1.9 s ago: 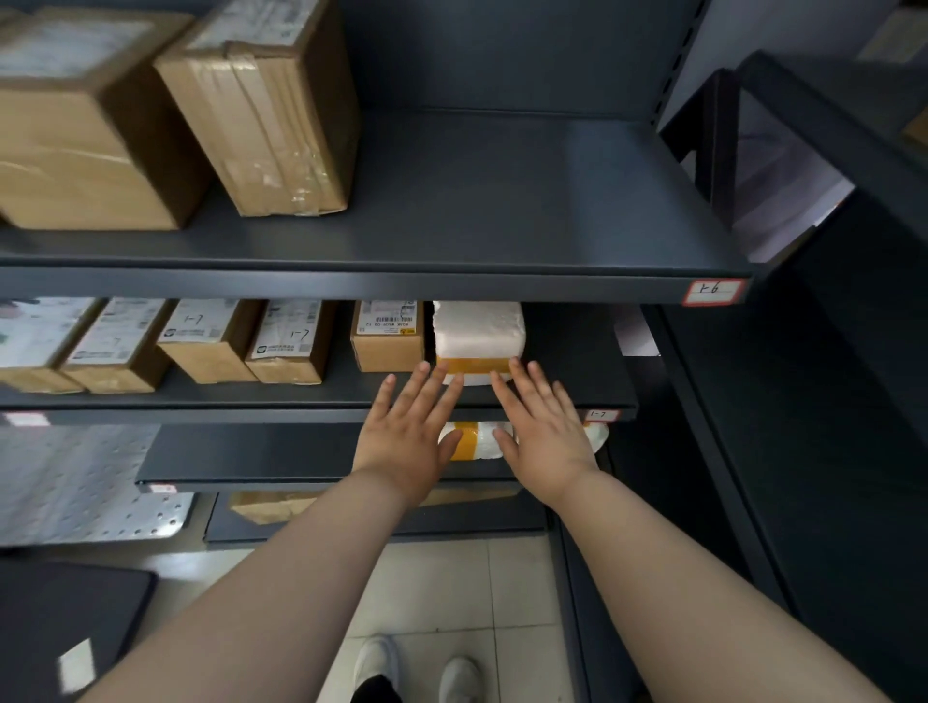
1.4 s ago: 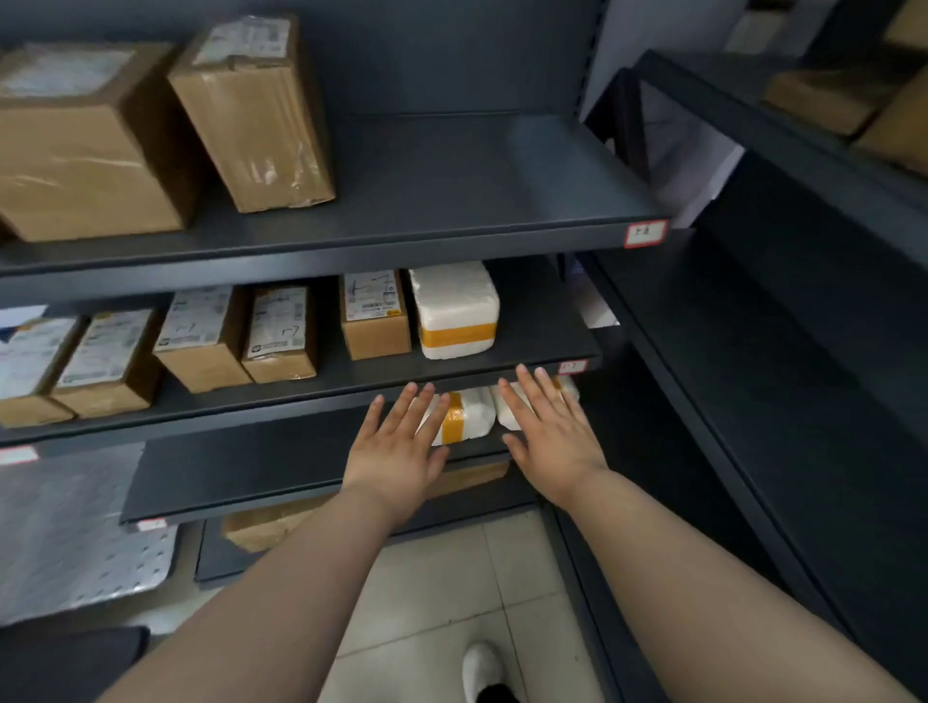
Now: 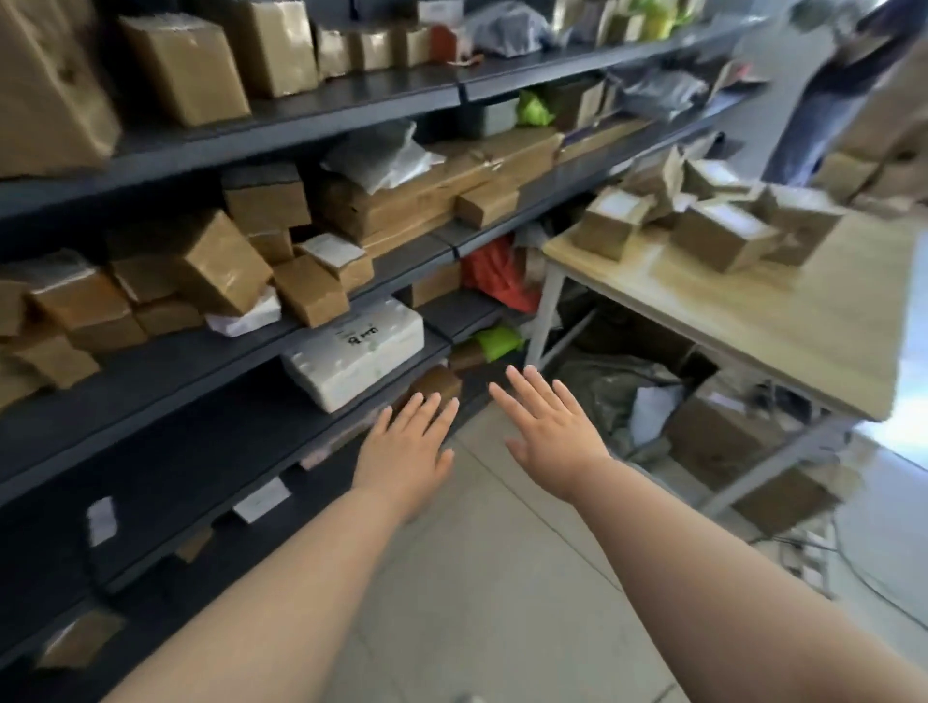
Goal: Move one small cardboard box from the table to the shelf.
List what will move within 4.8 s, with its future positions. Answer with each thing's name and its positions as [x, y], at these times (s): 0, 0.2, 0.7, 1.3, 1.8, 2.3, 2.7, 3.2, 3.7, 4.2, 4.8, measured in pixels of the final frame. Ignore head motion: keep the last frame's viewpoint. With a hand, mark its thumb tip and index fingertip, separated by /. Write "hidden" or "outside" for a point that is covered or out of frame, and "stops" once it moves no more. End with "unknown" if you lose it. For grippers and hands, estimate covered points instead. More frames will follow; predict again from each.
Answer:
small taped cardboard box marked 1-8: [610, 223] [610, 223] [610, 223] [610, 223] [610, 223] [610, 223] [610, 223] [616, 227] [657, 240] stops
left hand: [452, 439]/[453, 387] [538, 419]/[541, 375] [603, 317]/[618, 288] [670, 286]/[685, 266] [692, 271]/[699, 253] [648, 227]/[653, 211] [610, 196]/[614, 186] [608, 225]/[604, 226] [652, 226]/[659, 220] [640, 222]/[631, 222] [645, 220]/[641, 220]
right hand: [502, 430]/[491, 374] [595, 435]/[595, 382] [662, 340]/[679, 305] [726, 306]/[744, 280] [730, 287]/[737, 264] [677, 237]/[681, 218] [637, 208]/[641, 191] [633, 207]/[629, 214] [670, 231]/[679, 231] [686, 232]/[703, 243] [677, 228]/[680, 229]

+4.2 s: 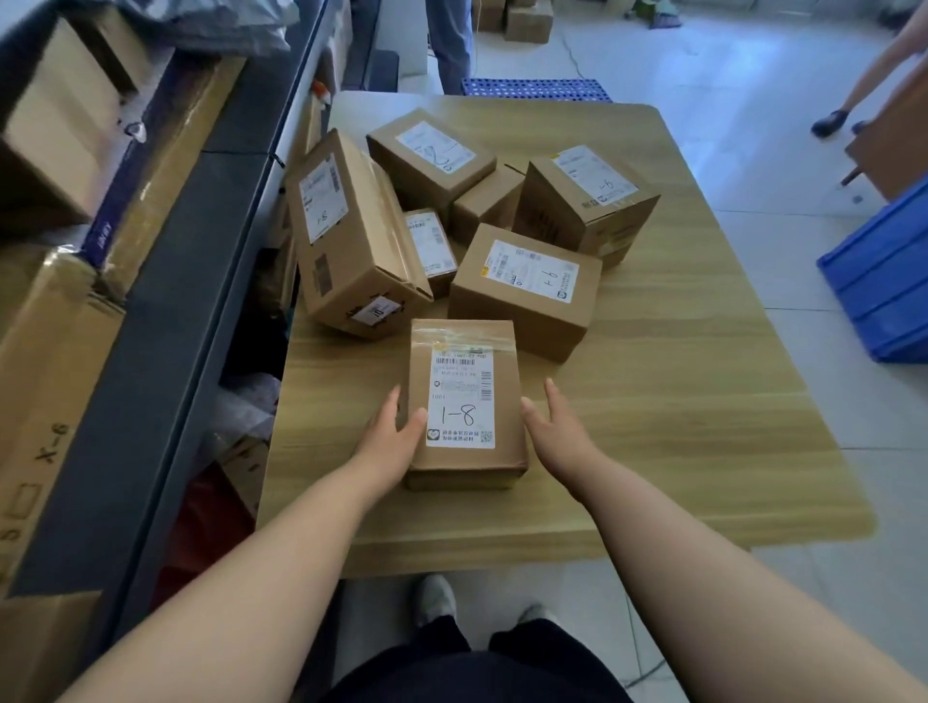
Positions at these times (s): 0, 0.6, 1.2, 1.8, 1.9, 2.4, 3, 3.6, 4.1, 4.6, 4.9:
small taped cardboard box marked 1-8: [464, 401] [467, 400] [528, 449] outside outside hidden hidden hidden hidden hidden hidden
left hand: [423, 406]/[398, 382] [437, 415]/[419, 390] [543, 506]/[485, 477] outside outside unknown
right hand: [520, 398]/[545, 376] [507, 412]/[503, 387] [607, 469]/[582, 421] outside outside unknown

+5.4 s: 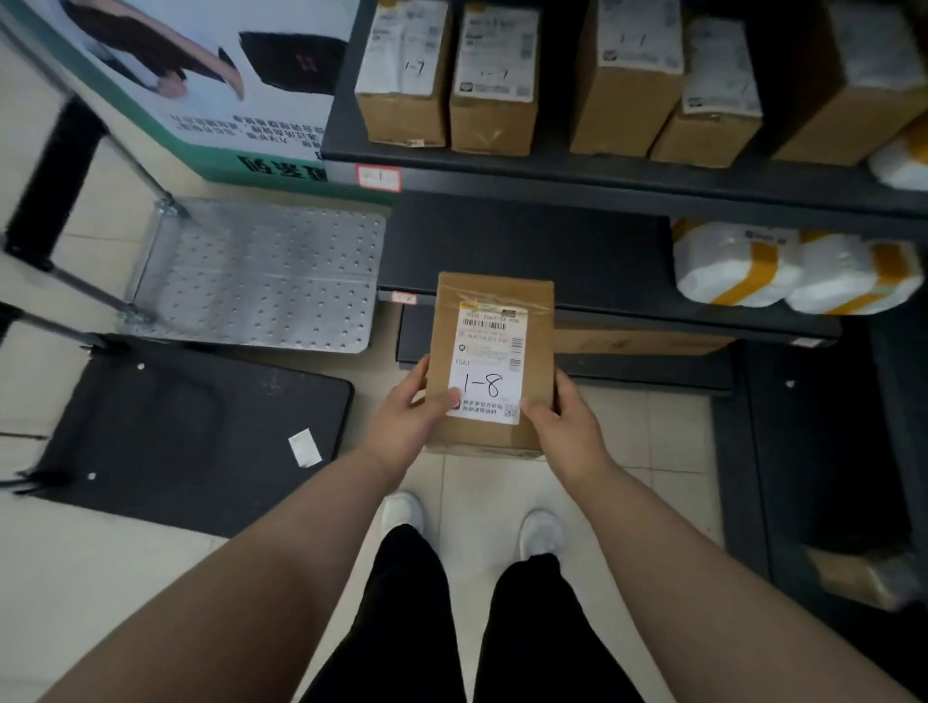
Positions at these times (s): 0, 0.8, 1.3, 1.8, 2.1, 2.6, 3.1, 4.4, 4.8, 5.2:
small taped cardboard box marked 1-8: [490, 362] [446, 258] [444, 240] [449, 222] [452, 213] [452, 218] [452, 218] hidden hidden hidden
left hand: [457, 395]/[453, 356] [434, 276]/[417, 260] [441, 291]/[438, 254] [445, 265]/[445, 224] [451, 233]/[447, 197] [455, 252]/[451, 213] [531, 318]/[552, 260] unknown
right hand: [523, 399]/[534, 361] [473, 276]/[483, 259] [457, 296]/[462, 256] [461, 274]/[461, 228] [459, 245]/[462, 203] [472, 257]/[481, 217] [537, 317]/[566, 262] unknown

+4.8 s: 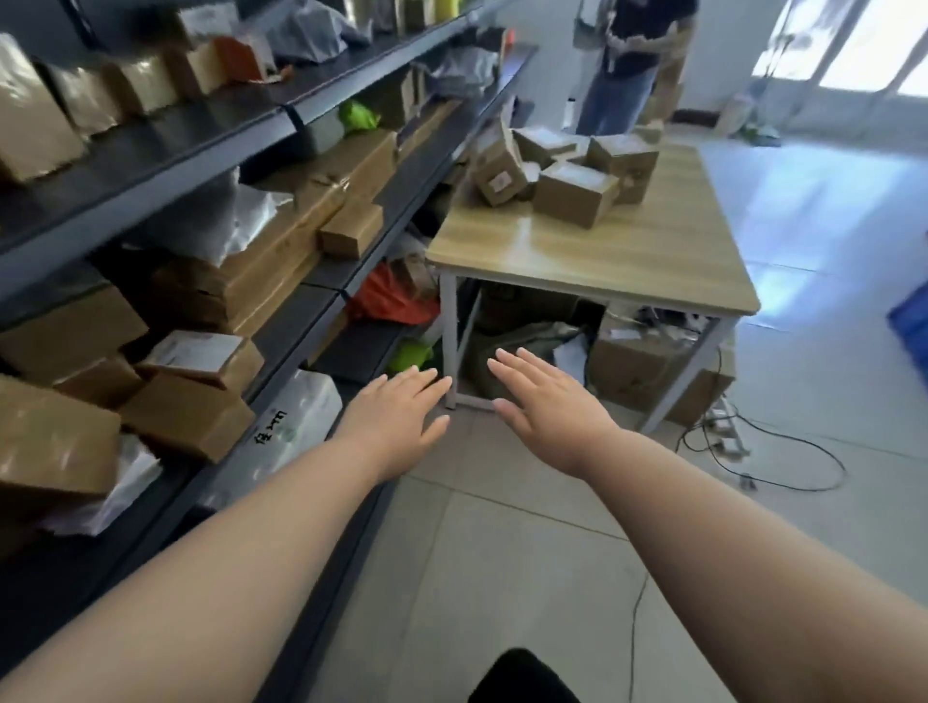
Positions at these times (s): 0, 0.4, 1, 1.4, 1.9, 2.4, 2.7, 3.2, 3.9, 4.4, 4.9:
long cardboard box with printed barcode: [497, 164] [497, 164] [497, 164] [497, 164] [492, 160] [490, 168] [492, 180] [499, 197] [516, 226] [520, 237] [490, 235]
left hand: [449, 409]/[450, 365] [538, 270]/[538, 244] [534, 192]/[532, 176] [503, 157]/[505, 142] [481, 149]/[476, 137] [485, 159]/[473, 153] [491, 170]/[476, 160] [504, 192]/[491, 182] [519, 204]/[500, 189] [515, 203]/[494, 187] [508, 212]/[474, 196]
right hand: [492, 395]/[487, 350] [589, 257]/[585, 231] [583, 185]/[581, 172] [548, 147]/[550, 138] [510, 135]/[515, 133] [497, 147]/[506, 142] [504, 165]/[513, 160] [525, 178]/[528, 179] [547, 205]/[553, 197] [532, 203]/[542, 198] [528, 199]/[519, 198]

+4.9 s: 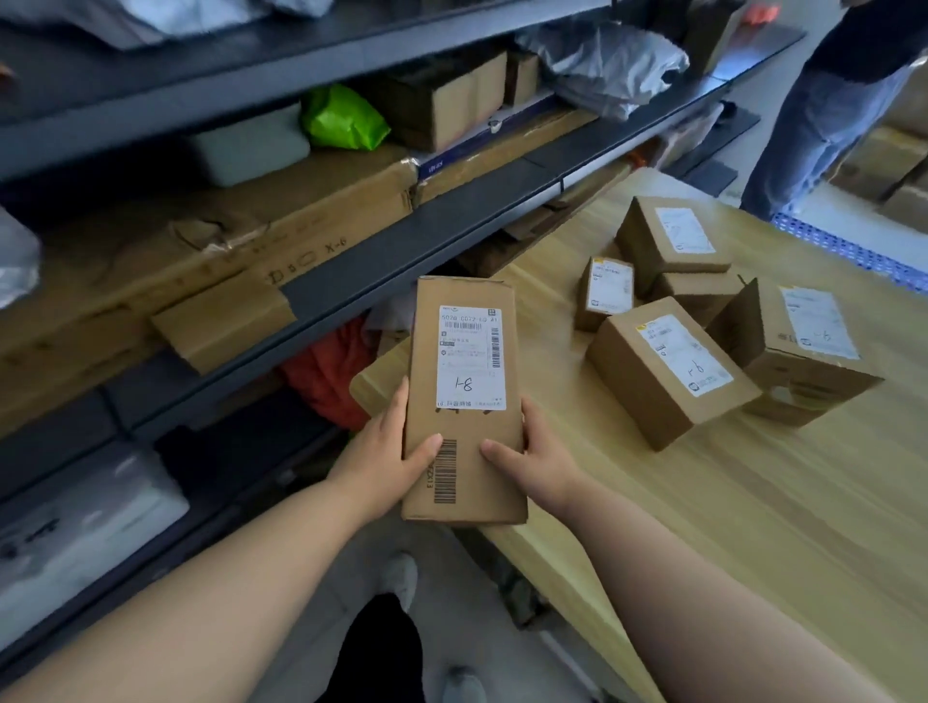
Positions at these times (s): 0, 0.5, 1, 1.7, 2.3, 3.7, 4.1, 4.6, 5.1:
long cardboard box with printed barcode: [464, 399] [177, 589] outside hidden hidden hidden hidden hidden hidden
left hand: [438, 435]/[404, 369] [129, 664]/[45, 614] outside unknown
right hand: [472, 443]/[505, 394] [187, 610]/[218, 522] outside unknown

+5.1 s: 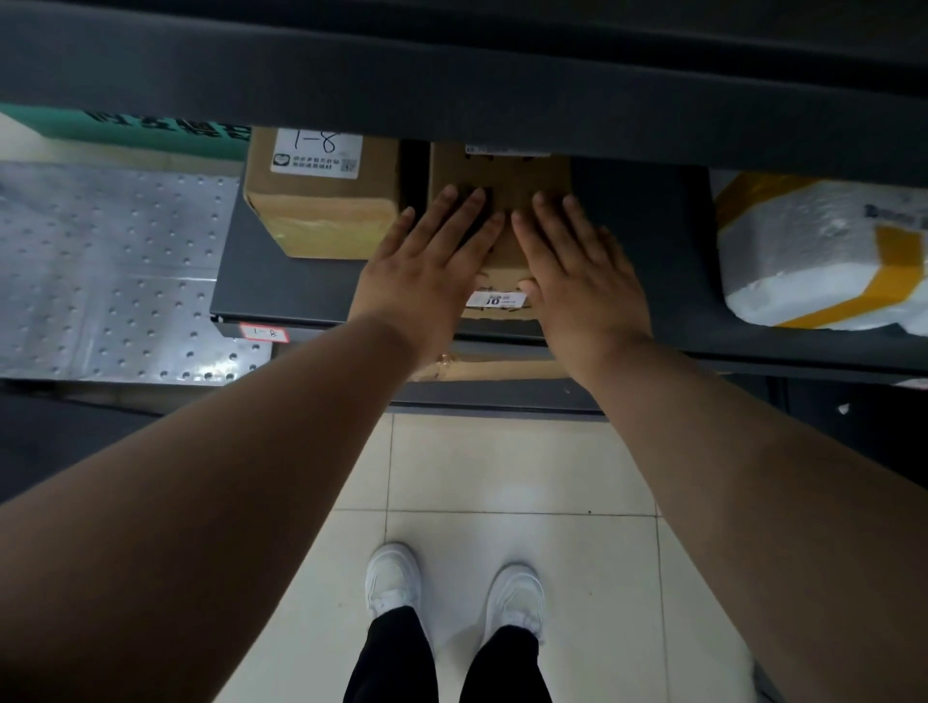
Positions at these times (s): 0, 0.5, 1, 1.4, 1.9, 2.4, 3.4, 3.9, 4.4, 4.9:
long cardboard box with printed barcode: [499, 225] [504, 227] [521, 268] [521, 268] hidden hidden hidden hidden hidden hidden
left hand: [479, 274]/[492, 203] [487, 297]/[487, 210] [542, 613]/[568, 444] unknown
right hand: [524, 274]/[522, 201] [518, 312]/[525, 230] [683, 578]/[733, 426] unknown

